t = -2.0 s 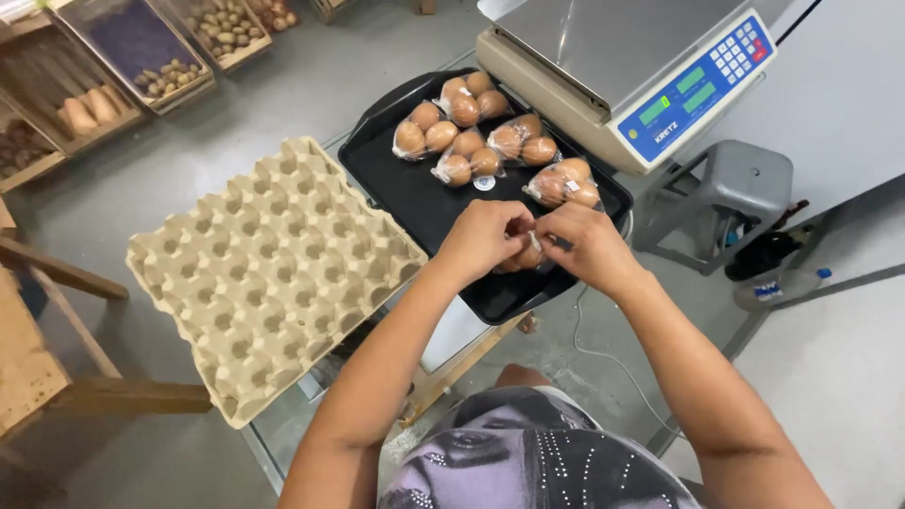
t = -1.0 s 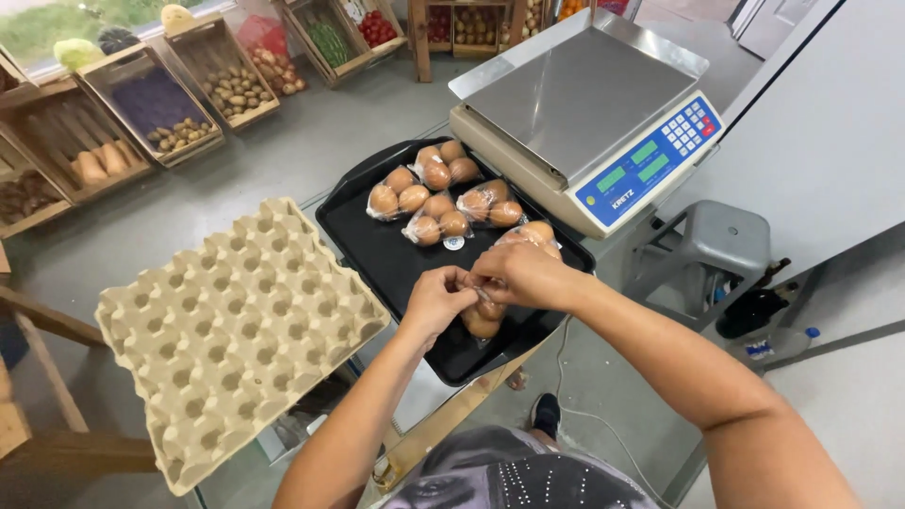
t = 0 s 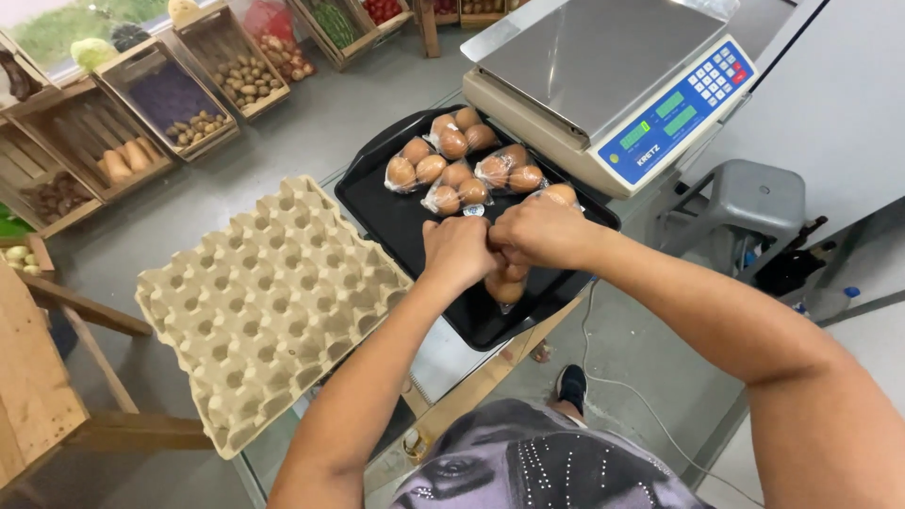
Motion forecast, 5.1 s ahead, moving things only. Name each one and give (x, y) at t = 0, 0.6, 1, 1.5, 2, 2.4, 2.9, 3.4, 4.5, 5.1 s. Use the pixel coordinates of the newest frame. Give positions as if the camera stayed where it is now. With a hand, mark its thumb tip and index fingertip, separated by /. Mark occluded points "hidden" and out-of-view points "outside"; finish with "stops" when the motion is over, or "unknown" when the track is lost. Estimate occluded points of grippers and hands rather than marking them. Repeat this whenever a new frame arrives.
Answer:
clear plastic bag: (506, 281) (503, 277) (495, 266) (496, 267) (494, 266) (493, 253) (491, 242) (501, 240) (491, 258) (491, 264)
brown egg: hidden hidden hidden hidden hidden (497, 256) (493, 241) (497, 234) (262, 183) (267, 202)
left hand: (495, 258)/(488, 252) (499, 256)/(495, 251) (471, 222)/(471, 220) (489, 253)/(484, 253) (468, 248)/(469, 251) (475, 238)/(472, 243) (502, 254)/(461, 227) (496, 265)/(466, 210) (269, 197)/(269, 179) (383, 207)/(374, 188)
right hand: (508, 256)/(507, 249) (503, 250)/(503, 242) (507, 245)/(506, 233) (502, 240)/(513, 231) (507, 239)/(500, 233) (502, 224)/(504, 227) (494, 262)/(495, 228) (482, 259)/(495, 217) (490, 269)/(485, 244) (492, 266)/(493, 246)

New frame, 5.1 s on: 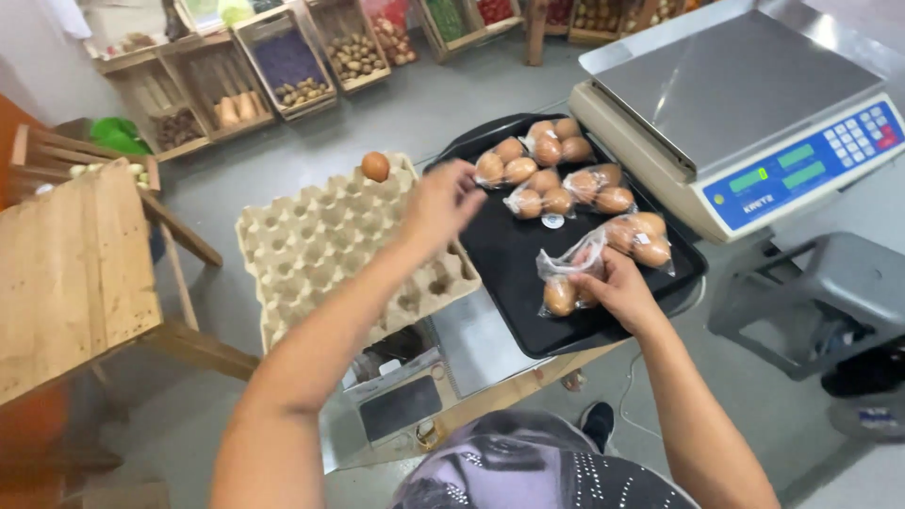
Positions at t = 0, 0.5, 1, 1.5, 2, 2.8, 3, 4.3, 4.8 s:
clear plastic bag: (570, 274) (580, 267) (599, 271) (593, 266) (579, 272) (576, 272) (590, 295) (577, 267) (581, 274)
pale tan egg: (560, 296) (558, 279) (579, 270) (577, 261) (353, 173) (348, 180) stops
brown egg: hidden hidden hidden (593, 300) (592, 299) (578, 282) (593, 305) (579, 262) (482, 198)
left hand: (481, 195)/(477, 175) (564, 305)/(548, 259) (548, 287)/(568, 253) (584, 282)/(581, 249) (337, 165)/(341, 164) (563, 276)/(564, 277) (577, 307)/(575, 292) (596, 283)/(567, 255) (493, 221)/(483, 176)
right hand: (570, 276)/(576, 258) (552, 310)/(565, 242) (569, 292)/(569, 258) (577, 290)/(581, 270) (569, 280)/(577, 271) (549, 318)/(571, 224) (598, 301)/(606, 208) (590, 256)/(589, 237) (598, 253)/(604, 237)

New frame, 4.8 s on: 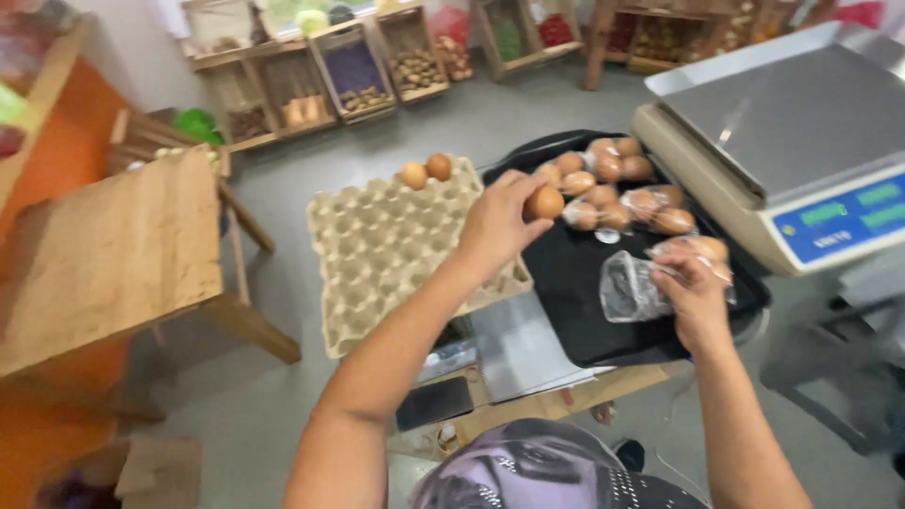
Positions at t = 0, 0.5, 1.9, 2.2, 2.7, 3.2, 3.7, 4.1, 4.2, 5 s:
clear plastic bag: (633, 288) (624, 293) (524, 349) (451, 371) (473, 348) (504, 326) (497, 324) stops
clear plastic bag with white label: (697, 256) (697, 256) (697, 256) (697, 256) (697, 256) (697, 256) (666, 259) (624, 291) (625, 296) (627, 310)
brown egg: (544, 202) (390, 181) stops
left hand: (551, 226)/(547, 182) (382, 192)/(384, 182) (502, 376)/(490, 319) (354, 392)/(319, 350) (461, 395)/(469, 363) (482, 384)/(488, 353) (526, 345)/(539, 336) (603, 295)/(605, 291) (613, 282)/(616, 279) (636, 285)/(635, 281)
right hand: (650, 272)/(658, 256) (641, 274)/(643, 267) (595, 366)/(570, 318) (522, 382)/(495, 333) (544, 360)/(537, 320) (530, 350)/(517, 319) (667, 274)/(654, 248) (605, 318)/(622, 261) (597, 319)/(627, 272) (649, 286)/(648, 281)

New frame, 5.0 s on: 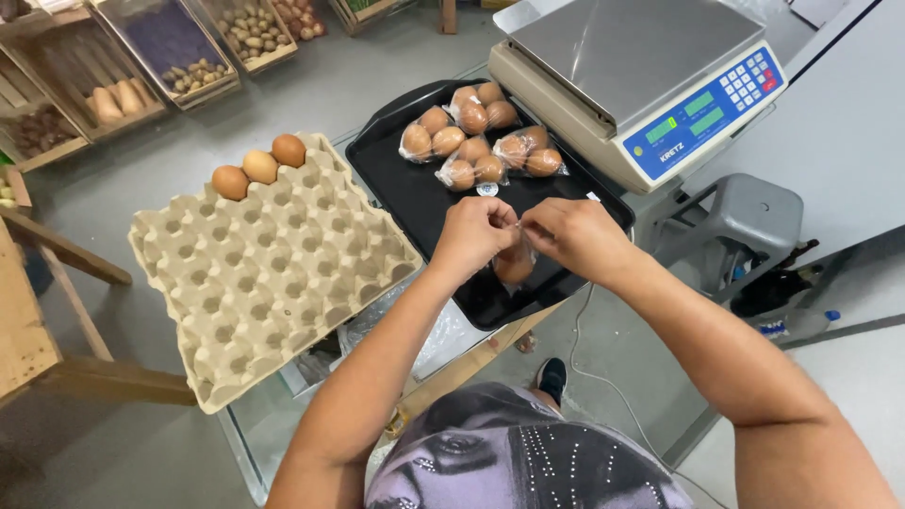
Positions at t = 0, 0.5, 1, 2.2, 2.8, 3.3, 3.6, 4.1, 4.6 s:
clear plastic bag with white label: (515, 260) (510, 263) (509, 265) (526, 260) (526, 259) (521, 257) (520, 241) (527, 231) (528, 240)
left hand: (517, 234)/(516, 230) (514, 237)/(509, 232) (493, 237)/(494, 227) (521, 245)/(514, 239) (504, 236)/(501, 238) (524, 233)/(508, 235) (492, 214)/(491, 216) (510, 230)/(482, 198) (530, 227)/(517, 213)
right hand: (530, 232)/(528, 227) (521, 239)/(522, 232) (527, 243)/(529, 239) (542, 238)/(539, 232) (545, 232)/(538, 230) (523, 232)/(527, 230) (543, 216)/(541, 223) (498, 255)/(518, 222) (498, 263)/(524, 232)

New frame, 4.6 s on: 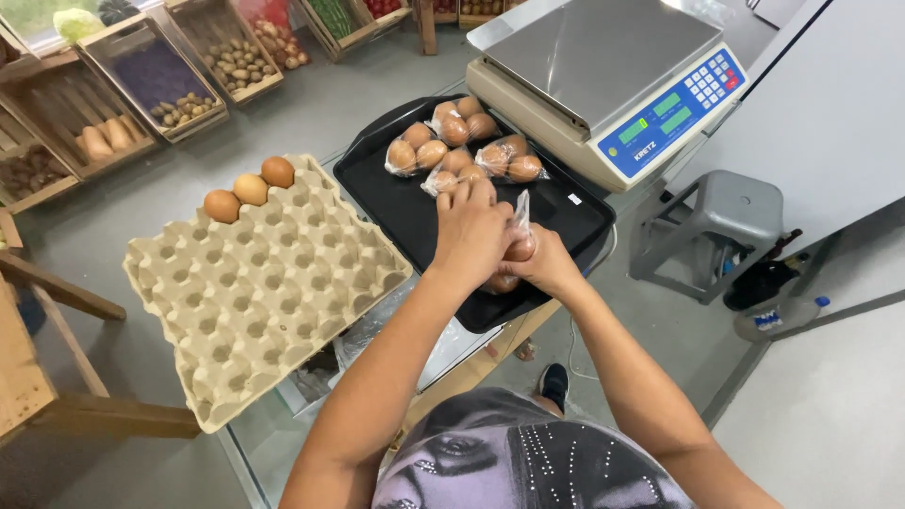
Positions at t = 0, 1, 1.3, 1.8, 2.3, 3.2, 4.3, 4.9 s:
dark brown egg: (519, 246) (526, 240) (522, 239) (468, 203) (179, 214) (187, 227) stops
light brown egg: hidden hidden hidden (504, 268) (500, 270) (503, 262) (529, 238) (500, 219)
left hand: (517, 233)/(504, 220) (526, 239)/(523, 233) (518, 256)/(515, 227) (473, 226)/(471, 194) (187, 230)/(179, 222) (516, 285)/(496, 248) (516, 243)/(511, 235) (512, 241)/(501, 202)
right hand: (489, 270)/(512, 239) (485, 256)/(504, 236) (501, 258)/(519, 243) (510, 253)/(515, 245) (504, 252)/(512, 248) (513, 242)/(518, 237) (521, 253)/(520, 239) (517, 252)/(520, 239)

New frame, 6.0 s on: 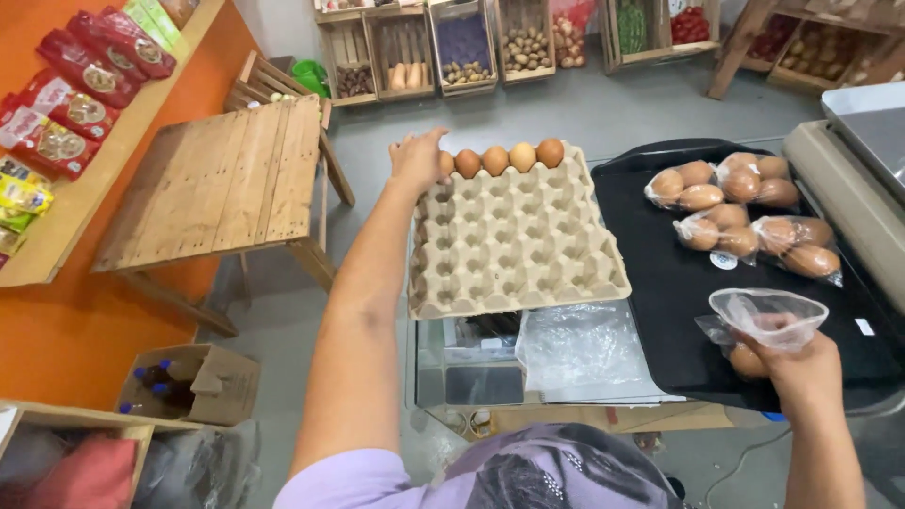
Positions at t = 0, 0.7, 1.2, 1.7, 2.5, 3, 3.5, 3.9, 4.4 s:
clear plastic bag with white label: (759, 325) (809, 331) (789, 304) (774, 318) (774, 314) (759, 320) (756, 315) (743, 306) (657, 307)
tan egg: (748, 359) (777, 344) (806, 329) (793, 323) (744, 250) (562, 167) stops
left hand: (441, 177)/(446, 133) (780, 332)/(752, 333) (767, 361)/(765, 339) (768, 295)/(767, 282) (752, 284)/(737, 239) (549, 183)/(558, 158) (753, 295)/(745, 257) (685, 304)/(730, 226) (555, 317)/(583, 236)
right hand: (733, 330)/(749, 326) (780, 314)/(798, 320) (749, 329)/(805, 296) (744, 333)/(786, 293) (775, 328)/(786, 312) (765, 327)/(769, 313) (743, 327)/(769, 301) (823, 333)/(850, 297) (711, 340)/(735, 260)

